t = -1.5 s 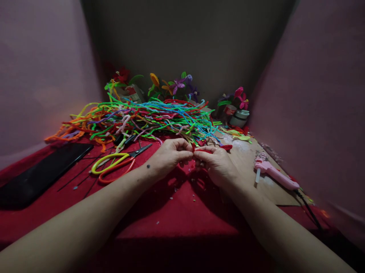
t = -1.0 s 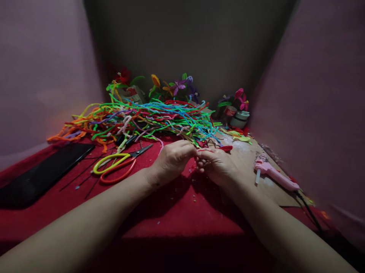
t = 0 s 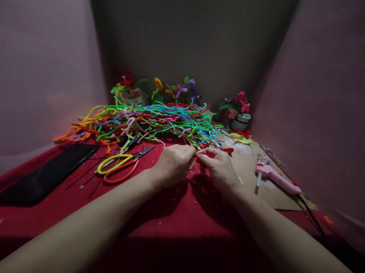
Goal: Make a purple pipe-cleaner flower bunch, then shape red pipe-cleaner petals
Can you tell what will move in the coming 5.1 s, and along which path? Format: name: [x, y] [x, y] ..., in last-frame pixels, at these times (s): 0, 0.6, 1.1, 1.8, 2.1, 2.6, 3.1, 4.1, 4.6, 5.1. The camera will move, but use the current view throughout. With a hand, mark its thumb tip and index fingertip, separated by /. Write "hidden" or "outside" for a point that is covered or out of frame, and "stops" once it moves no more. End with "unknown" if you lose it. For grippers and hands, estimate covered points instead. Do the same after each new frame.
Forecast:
red pipe-cleaner petal: [206, 155] [208, 152] [206, 154] [208, 160] [207, 157] [211, 152] [210, 154] [210, 148] [209, 147] [197, 146]
left hand: [193, 157]/[191, 160] [189, 139]/[191, 150] [195, 158]/[193, 164] [195, 164]/[193, 174] [193, 161]/[192, 168] [193, 146]/[195, 160] [191, 165]/[195, 163] [203, 162]/[198, 164] [206, 161]/[194, 167] [198, 153]/[198, 152]
right hand: [197, 155]/[197, 158] [199, 152]/[199, 154] [197, 155]/[198, 159] [196, 164]/[197, 165] [198, 161]/[198, 162] [200, 155]/[201, 159] [198, 155]/[202, 162] [199, 150]/[201, 156] [199, 148]/[200, 156] [193, 156]/[196, 161]

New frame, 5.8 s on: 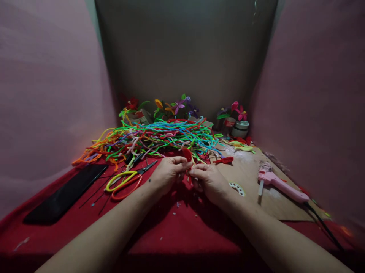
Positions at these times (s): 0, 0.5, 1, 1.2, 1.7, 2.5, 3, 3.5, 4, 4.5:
red pipe-cleaner petal: [187, 155] [223, 157] [227, 160] stops
long red pipe cleaner: hidden hidden hidden hidden hidden [187, 118] [193, 103] [194, 151] [196, 157] [190, 150]
left hand: [195, 164]/[189, 170] [218, 162]/[215, 165] [217, 153]/[215, 159] [207, 159]/[204, 165] [166, 143]/[168, 145] [177, 116]/[178, 117] [181, 102]/[181, 105] [179, 156]/[182, 156] [176, 158]/[179, 160] [169, 147]/[169, 148]
right hand: [188, 173]/[194, 179] [181, 199]/[181, 206] [180, 210]/[180, 213] [180, 212]/[180, 214] [159, 192]/[164, 199] [167, 190]/[168, 194] [179, 160]/[173, 165] [211, 136]/[207, 140] [220, 130]/[211, 131] [228, 130]/[220, 132]

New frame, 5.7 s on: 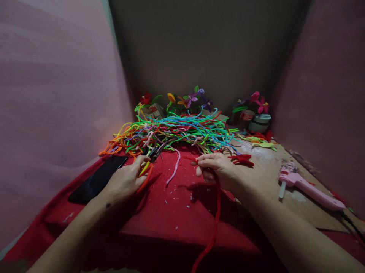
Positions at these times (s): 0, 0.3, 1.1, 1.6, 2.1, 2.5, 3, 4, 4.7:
long red pipe cleaner: [218, 212] [217, 213] [218, 213] [217, 212] [216, 212] [215, 211] [213, 209] [207, 155] [199, 147]
scissors with yellow and orange handles: [146, 168] [167, 175] [174, 179] [177, 183] [184, 184] [187, 182] [155, 165] [146, 171] [146, 171]
left hand: [147, 171]/[147, 162] [156, 181]/[166, 168] [158, 188]/[170, 174] [166, 193]/[175, 178] [184, 193]/[186, 191] [183, 188]/[184, 185] [154, 170]/[153, 167] [198, 148]/[207, 149] [171, 127]/[175, 132]
right hand: [199, 164]/[197, 164] [198, 163]/[193, 163] [196, 162]/[197, 165] [196, 165]/[197, 168] [198, 164]/[199, 170] [199, 168]/[199, 170] [199, 157]/[195, 158] [225, 142]/[231, 144] [235, 134]/[241, 141]

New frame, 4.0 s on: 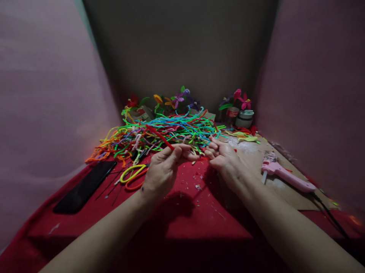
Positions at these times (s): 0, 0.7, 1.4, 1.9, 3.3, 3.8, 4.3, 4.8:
long red pipe cleaner: [191, 153] [185, 147] [200, 147] [224, 141] [182, 146] [179, 149] [177, 148] [174, 145]
left hand: [179, 147]/[188, 148] [156, 129]/[160, 134] [180, 144]/[183, 143] [184, 147]/[183, 148] [181, 142]/[184, 142] [174, 138]/[177, 143] [170, 136]/[172, 141] [180, 143]/[181, 143]
right hand: [210, 139]/[215, 141] [218, 131]/[223, 137] [190, 147]/[190, 149] [190, 148]/[190, 148] [186, 152]/[185, 154] [185, 155]/[184, 158] [186, 156]/[185, 155] [182, 158]/[185, 159]

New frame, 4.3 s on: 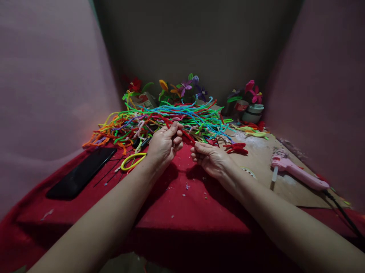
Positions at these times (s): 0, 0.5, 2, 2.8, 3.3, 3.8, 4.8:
long red pipe cleaner: [186, 136] [184, 132] [187, 139] [193, 134] [189, 140] [195, 140] [192, 137]
left hand: [180, 122]/[182, 127] [192, 130]/[191, 130] [194, 137]/[191, 141] [197, 142]/[201, 142] [192, 151]/[189, 153] [193, 137]/[191, 134] [193, 138]/[189, 143]
right hand: [194, 145]/[194, 144] [192, 147]/[194, 148] [194, 149]/[193, 151] [199, 148]/[199, 150] [195, 153]/[194, 159] [200, 141]/[199, 146] [194, 146]/[195, 153]

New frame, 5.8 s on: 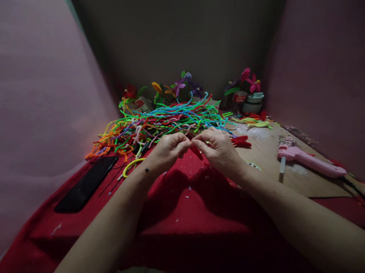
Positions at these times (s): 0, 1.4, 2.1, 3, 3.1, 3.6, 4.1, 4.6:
long red pipe cleaner: [193, 147] [192, 144] [193, 155] [208, 136] [208, 135] [206, 139] [200, 137] [197, 140]
left hand: [192, 143]/[187, 153] [190, 140]/[192, 142] [190, 143]/[188, 144] [204, 153]/[200, 159] [203, 154]/[201, 159] [200, 151]/[208, 151] [197, 144]/[199, 146] [197, 146]/[195, 148]
right hand: [192, 143]/[191, 148] [189, 151]/[189, 152] [190, 151]/[192, 154] [205, 135]/[210, 135] [206, 133]/[211, 134] [202, 137]/[205, 135] [199, 141]/[201, 140] [195, 145]/[197, 146]

